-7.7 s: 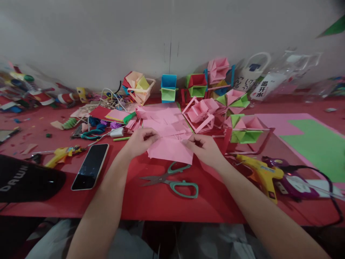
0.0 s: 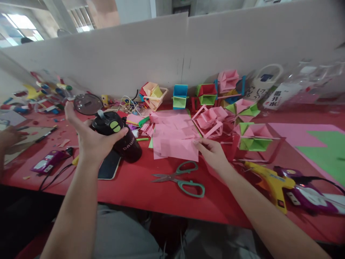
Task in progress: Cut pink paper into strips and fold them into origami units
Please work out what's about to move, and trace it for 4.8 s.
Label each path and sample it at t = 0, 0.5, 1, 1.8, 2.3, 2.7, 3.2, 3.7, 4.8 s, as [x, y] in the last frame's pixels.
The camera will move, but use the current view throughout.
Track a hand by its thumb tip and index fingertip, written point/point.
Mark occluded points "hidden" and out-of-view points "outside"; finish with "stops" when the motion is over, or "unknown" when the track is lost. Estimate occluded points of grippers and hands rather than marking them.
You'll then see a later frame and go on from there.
pink paper strip: [180, 149] [181, 149] [181, 148] [185, 153] [188, 151] [187, 154] [190, 159] stops
right hand: [195, 142]/[196, 149] [196, 142]/[197, 150] [195, 142]/[197, 149] [201, 136]/[203, 146] [194, 142]/[191, 144] unknown

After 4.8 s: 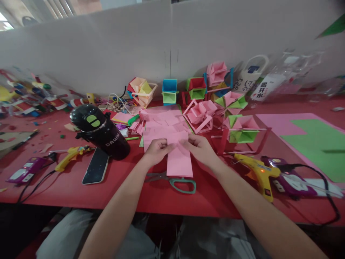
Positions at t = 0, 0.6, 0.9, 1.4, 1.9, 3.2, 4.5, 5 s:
pink paper strip: [179, 154] [175, 153] [177, 153] [175, 152] [176, 153] [179, 152] [172, 144] [176, 147]
left hand: [178, 146]/[174, 149] [172, 144]/[172, 141] [167, 140]/[171, 139] [174, 143]/[173, 139] [173, 142]/[173, 136] [176, 149]/[176, 137] [170, 140]/[167, 138] [175, 148]/[175, 145]
right hand: [179, 141]/[186, 147] [182, 142]/[177, 139] [191, 148]/[176, 139] [184, 148]/[175, 136] [177, 145]/[175, 139] [177, 145]/[178, 140] [172, 153]/[168, 150] [177, 145]/[178, 145]

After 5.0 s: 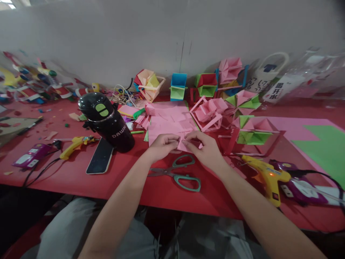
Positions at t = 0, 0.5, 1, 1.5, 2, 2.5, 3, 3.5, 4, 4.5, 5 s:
left hand: [182, 145]/[182, 142] [184, 149]/[186, 144] [180, 144]/[187, 139] [180, 141]/[182, 138] [180, 140]/[182, 138] [179, 139]/[181, 137] [180, 133]/[181, 135] [179, 141]/[183, 135] [185, 140]/[185, 142] [182, 141]/[185, 141] [186, 142]/[187, 143]
right hand: [185, 142]/[186, 142] [186, 142]/[185, 139] [189, 142]/[187, 139] [188, 141]/[190, 140] [190, 141]/[190, 139] [188, 141]/[188, 137] [183, 145]/[182, 134] [186, 140]/[185, 134] [184, 142]/[184, 136] [188, 138]/[183, 137] [186, 140]/[183, 130]

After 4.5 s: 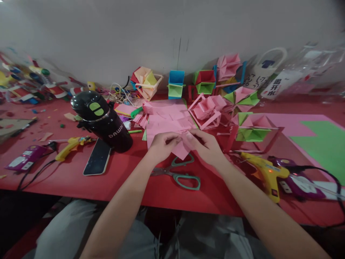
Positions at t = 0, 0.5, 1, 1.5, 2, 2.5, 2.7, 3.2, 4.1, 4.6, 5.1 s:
left hand: [181, 139]/[184, 140] [184, 141]/[185, 141] [184, 141]/[185, 141] [183, 144]/[184, 148] [184, 144]/[182, 149] [183, 144]/[182, 150] [183, 142]/[185, 145] [179, 140]/[176, 138] [177, 134]/[179, 130] [178, 136]/[182, 134] [178, 137]/[182, 137]
right hand: [186, 137]/[181, 136] [185, 138]/[181, 129] [184, 139]/[181, 129] [186, 138]/[186, 140] [187, 137]/[187, 139] [187, 137]/[187, 138] [185, 139]/[186, 137] [185, 140]/[185, 135] [186, 143]/[182, 137] [186, 136]/[188, 135] [184, 137]/[189, 142]

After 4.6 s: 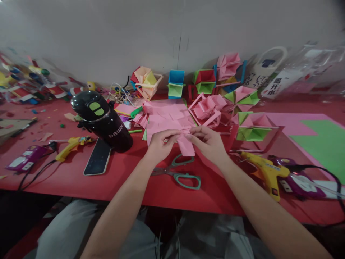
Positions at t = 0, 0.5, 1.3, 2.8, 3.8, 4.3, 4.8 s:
left hand: [179, 135]/[183, 134] [178, 137]/[183, 136] [174, 133]/[177, 132] [186, 143]/[183, 137] [182, 141]/[179, 136] stops
right hand: [186, 136]/[189, 135] [184, 137]/[190, 141] [187, 136]/[183, 130] [184, 138]/[190, 136] [187, 135]/[188, 139] [186, 136]/[188, 140] [184, 139]/[188, 145]

